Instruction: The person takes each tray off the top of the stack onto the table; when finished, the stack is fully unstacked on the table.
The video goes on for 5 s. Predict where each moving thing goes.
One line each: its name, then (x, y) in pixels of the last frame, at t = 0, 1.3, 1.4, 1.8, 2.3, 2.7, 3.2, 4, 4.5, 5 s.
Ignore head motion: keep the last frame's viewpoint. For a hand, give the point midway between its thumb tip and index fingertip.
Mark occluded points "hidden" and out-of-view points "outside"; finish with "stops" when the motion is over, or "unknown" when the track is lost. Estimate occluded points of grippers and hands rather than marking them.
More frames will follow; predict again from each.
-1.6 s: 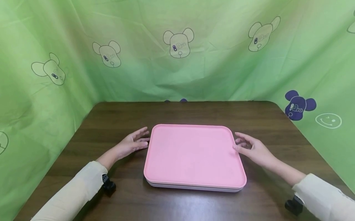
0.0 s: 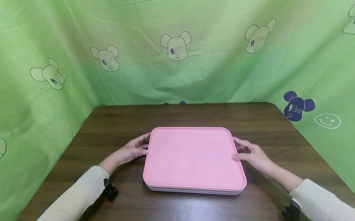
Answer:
pink tray: (194, 157) (196, 152) (196, 152) (197, 151) (197, 150) (198, 137) (196, 114) (195, 108) (194, 113) (192, 114)
right hand: (242, 146) (243, 139) (242, 139) (240, 136) (240, 135) (243, 128) (240, 109) (234, 104) (232, 107) (230, 111)

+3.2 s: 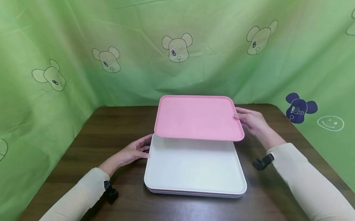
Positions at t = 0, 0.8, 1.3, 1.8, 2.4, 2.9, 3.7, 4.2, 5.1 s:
right hand: (242, 112) (236, 106) (234, 109) (232, 113) (232, 117) (232, 118) (232, 117) (237, 118) (244, 126)

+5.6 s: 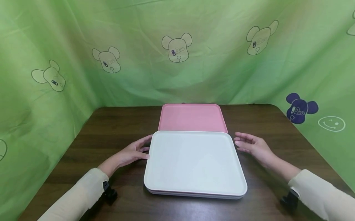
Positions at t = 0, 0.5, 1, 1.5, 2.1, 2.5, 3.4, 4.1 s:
white tray: (194, 161) (194, 161) (194, 161) (194, 161) (194, 161) (195, 160) (197, 158) (201, 156)
right hand: (245, 138) (243, 147) (242, 150) (242, 151) (242, 150) (243, 148) (244, 147) (248, 144)

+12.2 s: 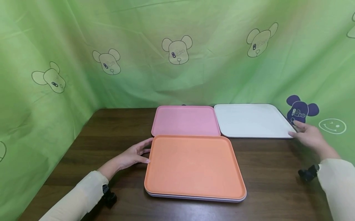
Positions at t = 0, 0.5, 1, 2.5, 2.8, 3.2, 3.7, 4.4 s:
orange tray: (194, 166) (194, 166) (194, 166) (193, 166) (193, 165) (194, 165) (197, 163) (206, 163)
right hand: (300, 125) (277, 128) (254, 136) (240, 154) (241, 154) (242, 152) (245, 148) (253, 150)

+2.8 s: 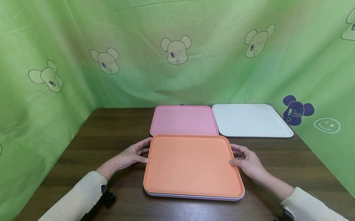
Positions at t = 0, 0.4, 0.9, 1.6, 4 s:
orange tray: (192, 165) (193, 164) (196, 162) (205, 162) hidden
right hand: (239, 153) (240, 151) (243, 148) (251, 149) unknown

